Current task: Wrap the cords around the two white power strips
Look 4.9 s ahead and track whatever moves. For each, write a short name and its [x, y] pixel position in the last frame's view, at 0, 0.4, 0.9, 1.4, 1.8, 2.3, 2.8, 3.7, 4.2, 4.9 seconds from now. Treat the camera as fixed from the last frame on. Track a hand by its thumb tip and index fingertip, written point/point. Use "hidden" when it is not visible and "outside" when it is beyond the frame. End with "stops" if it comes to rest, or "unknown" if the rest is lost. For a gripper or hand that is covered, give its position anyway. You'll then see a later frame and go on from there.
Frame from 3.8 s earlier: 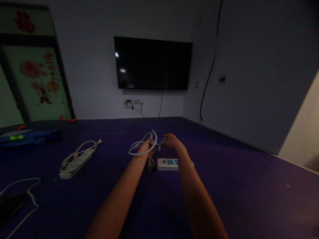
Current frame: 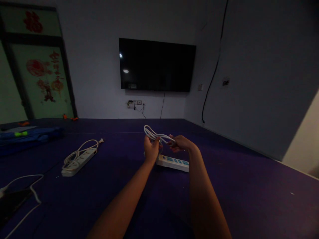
left hand: [160, 136]/[154, 137] [167, 140]/[161, 139] [165, 140]/[159, 140] [162, 142]/[159, 142] [162, 143]/[157, 149] [152, 153]/[144, 153] [159, 133]/[158, 138] [126, 122]/[126, 124] [137, 124]/[131, 123] [125, 124]/[118, 127]
right hand: [169, 137]/[169, 145] [161, 143]/[162, 148] [168, 133]/[165, 133] [166, 135]/[168, 134] [169, 130]/[172, 133] [170, 129]/[172, 132] [164, 126]/[164, 129] [159, 139]/[154, 135] [154, 133]/[151, 133] [145, 162]/[141, 158]

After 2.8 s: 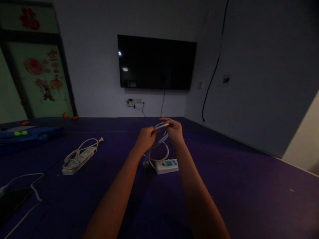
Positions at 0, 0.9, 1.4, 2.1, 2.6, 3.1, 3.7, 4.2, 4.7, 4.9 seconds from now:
white power strip with blue sockets and cord: [171, 165] [170, 165] [171, 165] [171, 164] [175, 164] [190, 164] [196, 166] [195, 162] [159, 154] [167, 161]
left hand: [159, 132]/[158, 136] [125, 120]/[125, 123] [137, 122]/[130, 122] [124, 123]/[117, 126] [114, 123]/[109, 126] [102, 125]/[94, 128] [101, 124]/[94, 126] [123, 143]/[122, 138] [149, 159]/[151, 137] [154, 158]/[159, 144]
right hand: [163, 125]/[163, 127] [159, 138]/[154, 133] [154, 132]/[150, 131] [145, 160]/[141, 156] [142, 159]/[142, 160] [159, 141]/[159, 144] [168, 138]/[166, 140] [174, 127]/[175, 129] [175, 113]/[176, 116] [171, 113]/[171, 115]

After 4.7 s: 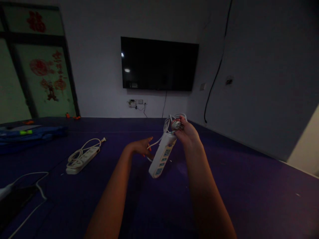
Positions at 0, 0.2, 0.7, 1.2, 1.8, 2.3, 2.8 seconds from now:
white power strip with blue sockets and cord: [162, 155] [170, 162] [161, 153] [177, 162] [193, 170] [180, 152] [179, 155]
left hand: [153, 160]/[154, 138] [158, 159]/[163, 145] [157, 144]/[157, 144] [159, 134]/[158, 140] [146, 133]/[144, 137] [157, 140]/[154, 139] [185, 162]/[187, 152]
right hand: [179, 115]/[180, 118] [175, 114]/[175, 116] [176, 111]/[174, 111] [189, 109]/[189, 111] [209, 110]/[213, 111] [203, 105]/[201, 107] [182, 113]/[187, 110]

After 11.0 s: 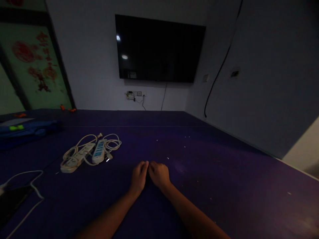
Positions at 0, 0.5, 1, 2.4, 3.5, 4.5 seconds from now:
right hand: [149, 165]/[150, 170] [150, 164]/[150, 170] [149, 167]/[145, 161] [147, 171]/[144, 155] stops

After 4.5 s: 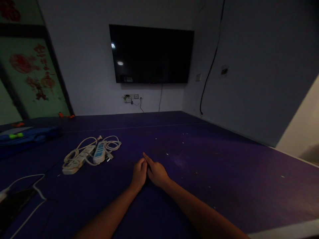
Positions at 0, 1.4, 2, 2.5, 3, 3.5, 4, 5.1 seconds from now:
left hand: [146, 160]/[149, 166] [148, 159]/[150, 165] [146, 161]/[148, 167] [140, 167]/[147, 164] [143, 169]/[148, 172] [154, 166]/[145, 149] [155, 165]/[144, 150] unknown
right hand: [148, 168]/[143, 154] [148, 169]/[143, 154] [147, 168]/[144, 154] [157, 163]/[148, 155] [158, 162]/[149, 159] [149, 160]/[147, 146] [150, 161]/[151, 147] [149, 163]/[151, 149]

